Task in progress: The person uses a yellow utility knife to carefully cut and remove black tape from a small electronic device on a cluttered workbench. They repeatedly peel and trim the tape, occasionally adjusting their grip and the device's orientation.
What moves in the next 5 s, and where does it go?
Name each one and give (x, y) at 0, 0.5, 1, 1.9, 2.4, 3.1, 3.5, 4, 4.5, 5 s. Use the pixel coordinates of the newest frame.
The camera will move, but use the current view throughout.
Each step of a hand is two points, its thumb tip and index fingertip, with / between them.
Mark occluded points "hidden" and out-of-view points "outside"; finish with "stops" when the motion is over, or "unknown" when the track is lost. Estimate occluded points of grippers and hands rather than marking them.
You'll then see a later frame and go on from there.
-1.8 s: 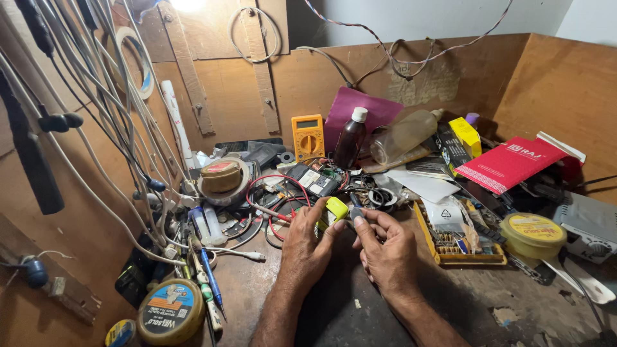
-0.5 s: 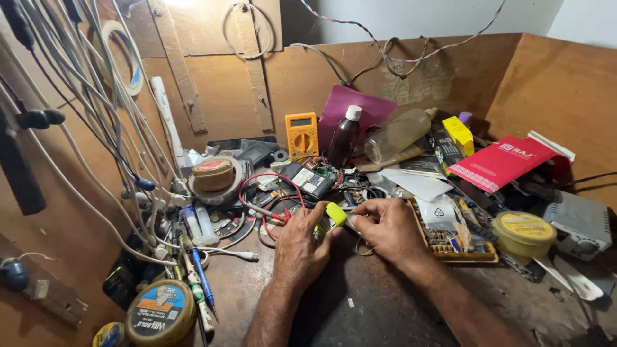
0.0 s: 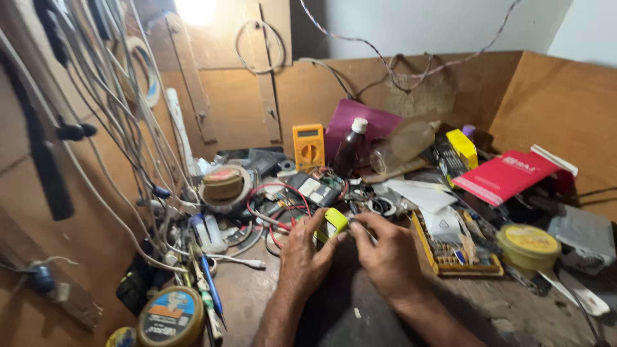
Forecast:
yellow-green and black mobile phone: (333, 223) (318, 213) (334, 230) (311, 217) stops
flat metal pry blade with blue band: (354, 224) (356, 220) (363, 227) (356, 220) (341, 227) (339, 228) (336, 230) (340, 230) (340, 229) (333, 228)
left hand: (343, 236)/(325, 210) (332, 215)/(312, 197) (345, 230)/(348, 216) (315, 211)/(298, 199) (310, 210)/(299, 200) (317, 213)/(282, 193) (318, 213)/(285, 190) stops
right hand: (352, 223)/(356, 215) (356, 224)/(354, 230) (353, 236)/(348, 208) (355, 221)/(354, 211) (341, 233)/(338, 224) (339, 236)/(337, 226) (339, 237)/(336, 223) (342, 231)/(337, 228) (345, 231)/(341, 229) (340, 242)/(335, 225)

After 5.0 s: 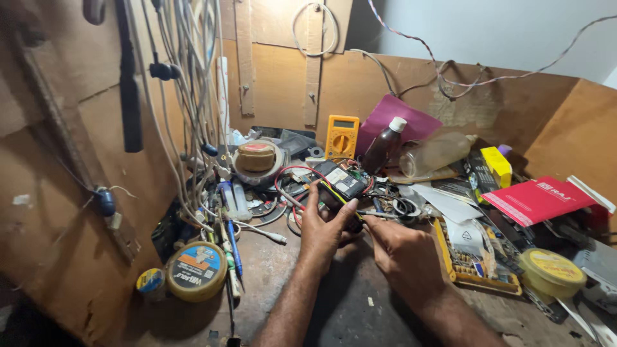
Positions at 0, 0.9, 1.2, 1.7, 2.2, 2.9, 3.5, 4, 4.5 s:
left hand: (354, 202)/(324, 177) (354, 203)/(318, 179) (349, 202)/(321, 181) (342, 195)/(329, 182) (345, 198)/(336, 188) (345, 200)/(336, 187) (345, 199)/(341, 191) (343, 199)/(331, 186) (343, 199)/(330, 188)
right hand: (370, 233)/(367, 216) (371, 222)/(373, 208) (369, 221)/(370, 206) (374, 221)/(374, 208) (368, 222)/(366, 214) (368, 229)/(366, 218) (368, 226)/(364, 221) (365, 230)/(364, 218) (363, 236)/(363, 214)

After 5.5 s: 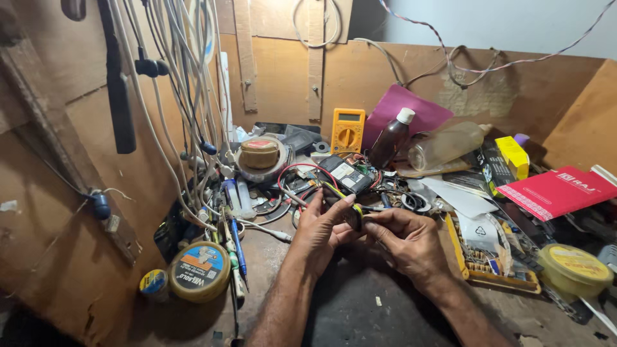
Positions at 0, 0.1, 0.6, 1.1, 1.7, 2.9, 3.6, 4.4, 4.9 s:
flat metal pry blade with blue band: (367, 220) (368, 220) (361, 215) (366, 218) (365, 218) (377, 213) (390, 221) (375, 218) (373, 222)
left hand: (348, 198)/(342, 187) (348, 199)/(342, 188) (343, 198)/(327, 180) (339, 194)/(332, 186) (342, 197)/(333, 184) (346, 203)/(336, 182) (337, 199)/(343, 190) (357, 206)/(330, 177) (365, 208)/(333, 169)
right hand: (370, 227)/(365, 220) (370, 227)/(364, 220) (364, 227)/(365, 213) (371, 229)/(367, 220) (367, 228)/(363, 217) (379, 222)/(376, 211) (374, 229)/(378, 216) (382, 224)/(377, 216) (376, 230)/(376, 221)

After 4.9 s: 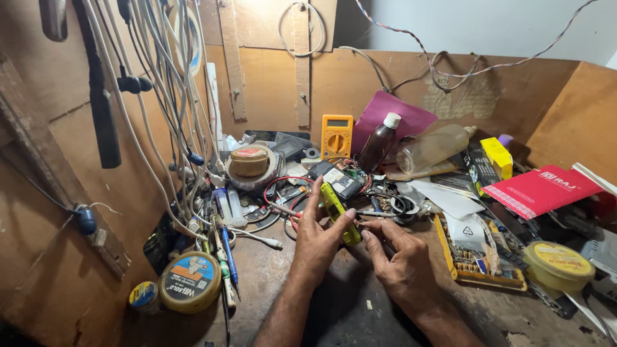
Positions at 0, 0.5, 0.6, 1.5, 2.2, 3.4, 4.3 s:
flat metal pry blade with blue band: (362, 227) (360, 222) (359, 220) (355, 218) (360, 231) (364, 230) (350, 218)
left hand: (353, 213)/(321, 175) (353, 212)/(325, 180) (350, 212)/(324, 182) (347, 209)/(323, 183) (349, 214)/(331, 188) (346, 209)/(334, 183) (339, 204)/(334, 191)
right hand: (364, 234)/(364, 225) (365, 242)/(363, 225) (364, 232)/(363, 218) (359, 234)/(359, 225) (362, 241)/(365, 237) (364, 234)/(363, 224) (353, 227)/(354, 222)

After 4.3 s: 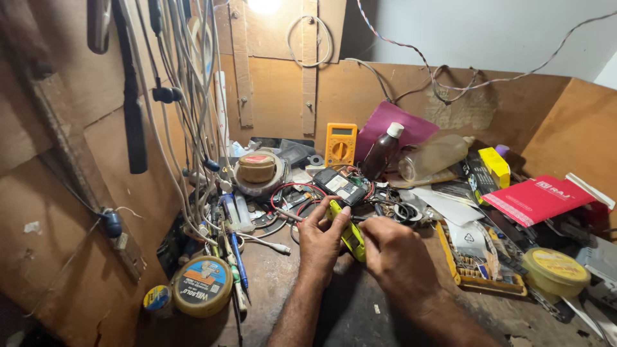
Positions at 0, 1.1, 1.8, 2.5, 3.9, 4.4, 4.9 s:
flat metal pry blade with blue band: (359, 225) (363, 229) (370, 233) (371, 228) hidden hidden hidden
left hand: (347, 211)/(342, 198) (347, 211)/(342, 197) (349, 213)/(344, 201) (349, 213)/(344, 195) (369, 231)/(353, 200) (367, 234)/(338, 195) (365, 236)/(343, 193)
right hand: (362, 233)/(363, 229) (368, 238)/(366, 230) (373, 238)/(373, 230) (373, 233)/(373, 234) (373, 248)/(364, 236) stops

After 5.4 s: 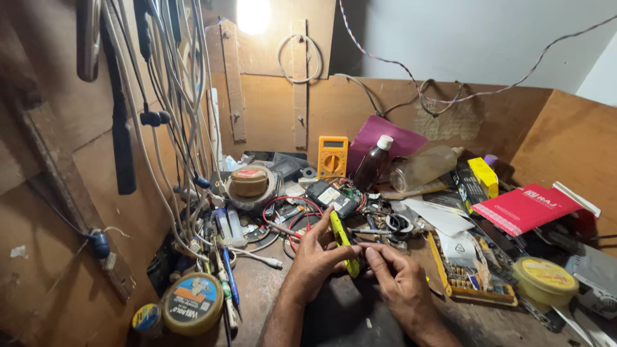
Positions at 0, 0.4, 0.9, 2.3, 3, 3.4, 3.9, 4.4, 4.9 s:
flat metal pry blade with blue band: hidden hidden hidden hidden (389, 254) (400, 227) (354, 211) (354, 214) hidden
left hand: (356, 251)/(333, 207) (357, 252)/(342, 213) (358, 255)/(355, 221) (355, 245)/(339, 215) (355, 243)/(340, 213) (357, 244)/(338, 213) (360, 250)/(343, 211) (363, 251)/(341, 210) (360, 247)/(348, 214)
right hand: (368, 254)/(358, 246) (354, 226)/(350, 217) (350, 222)/(344, 216) (381, 255)/(385, 246) (392, 260)/(404, 257) (403, 228)/(405, 229) (356, 214)/(358, 206) (355, 217)/(358, 207) (348, 223)/(351, 225)

